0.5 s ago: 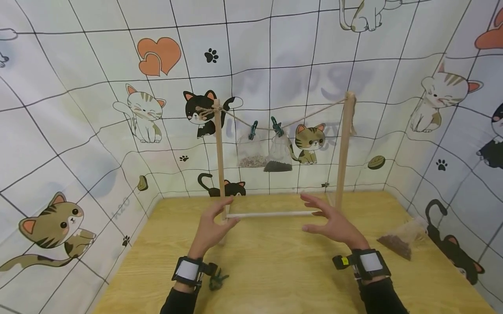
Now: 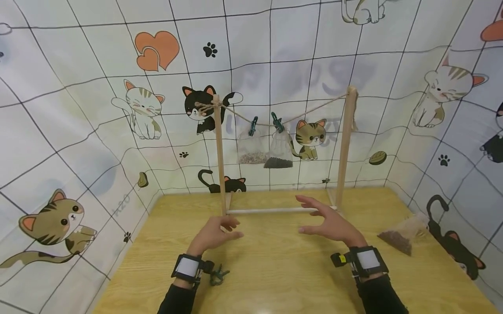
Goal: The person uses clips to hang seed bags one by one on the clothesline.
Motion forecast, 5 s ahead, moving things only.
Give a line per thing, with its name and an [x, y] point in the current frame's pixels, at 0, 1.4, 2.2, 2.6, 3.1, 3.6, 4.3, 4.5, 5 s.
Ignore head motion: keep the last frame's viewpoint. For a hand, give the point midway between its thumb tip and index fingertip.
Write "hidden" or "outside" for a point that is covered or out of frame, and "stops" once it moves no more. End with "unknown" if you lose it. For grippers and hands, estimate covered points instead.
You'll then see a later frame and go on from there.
dark green plastic clip: [218, 277] [218, 278] [221, 275] [224, 273] [232, 267] [244, 253] [263, 224] [268, 217] [274, 212]
left hand: [244, 230] [226, 271] [230, 264] [232, 263] [240, 261] [248, 246] [263, 219] [265, 212] [272, 210]
right hand: [301, 213] [298, 220] [295, 219] [296, 219] [292, 220] [287, 221] [276, 222] stops

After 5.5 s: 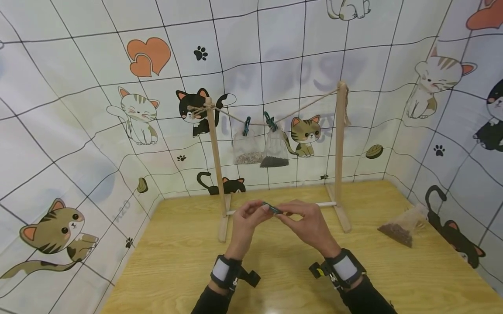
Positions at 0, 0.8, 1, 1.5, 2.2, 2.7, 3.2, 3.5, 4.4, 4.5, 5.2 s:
dark green plastic clip: [273, 208] [270, 209] [270, 210] [259, 209] [253, 207] [251, 205] [251, 205] [251, 205] [251, 206] [251, 205] [255, 189]
translucent bag of reddish-brown seeds: [402, 228] [402, 228] [402, 228] [402, 228] [402, 228] [402, 228] [400, 226] [399, 225] [382, 222] [378, 220] [345, 202]
left hand: [269, 205] [269, 206] [268, 206] [257, 204] [250, 202] [249, 202] [249, 201] [249, 202] [248, 202] [247, 201] [251, 185]
right hand: [279, 213] [277, 215] [277, 215] [306, 195] [368, 187] [416, 199] [411, 222] [409, 226] [394, 214] [391, 211] [352, 198]

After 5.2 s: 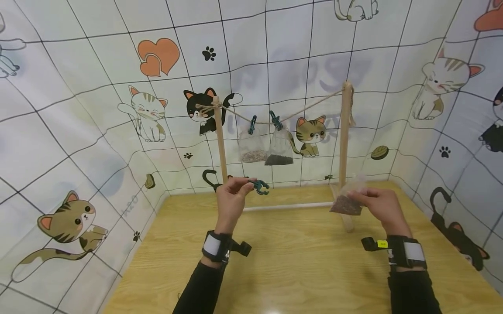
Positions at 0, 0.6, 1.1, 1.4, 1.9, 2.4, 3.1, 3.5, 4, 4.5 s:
dark green plastic clip: [260, 187] [274, 149] [292, 120] [299, 109] [303, 105] [306, 104] [310, 108] [310, 109] [312, 112] [309, 117]
translucent bag of reddish-brown seeds: [348, 197] [339, 178] [329, 165] [327, 156] [320, 142] [317, 137] [314, 135] [311, 135] [313, 136] [312, 140]
left hand: [256, 182] [269, 146] [290, 113] [297, 101] [302, 95] [306, 94] [310, 98] [311, 99] [314, 105] [310, 106]
right hand: [355, 198] [342, 176] [329, 162] [327, 155] [322, 143] [319, 138] [314, 131] [309, 129] [309, 132] [311, 134]

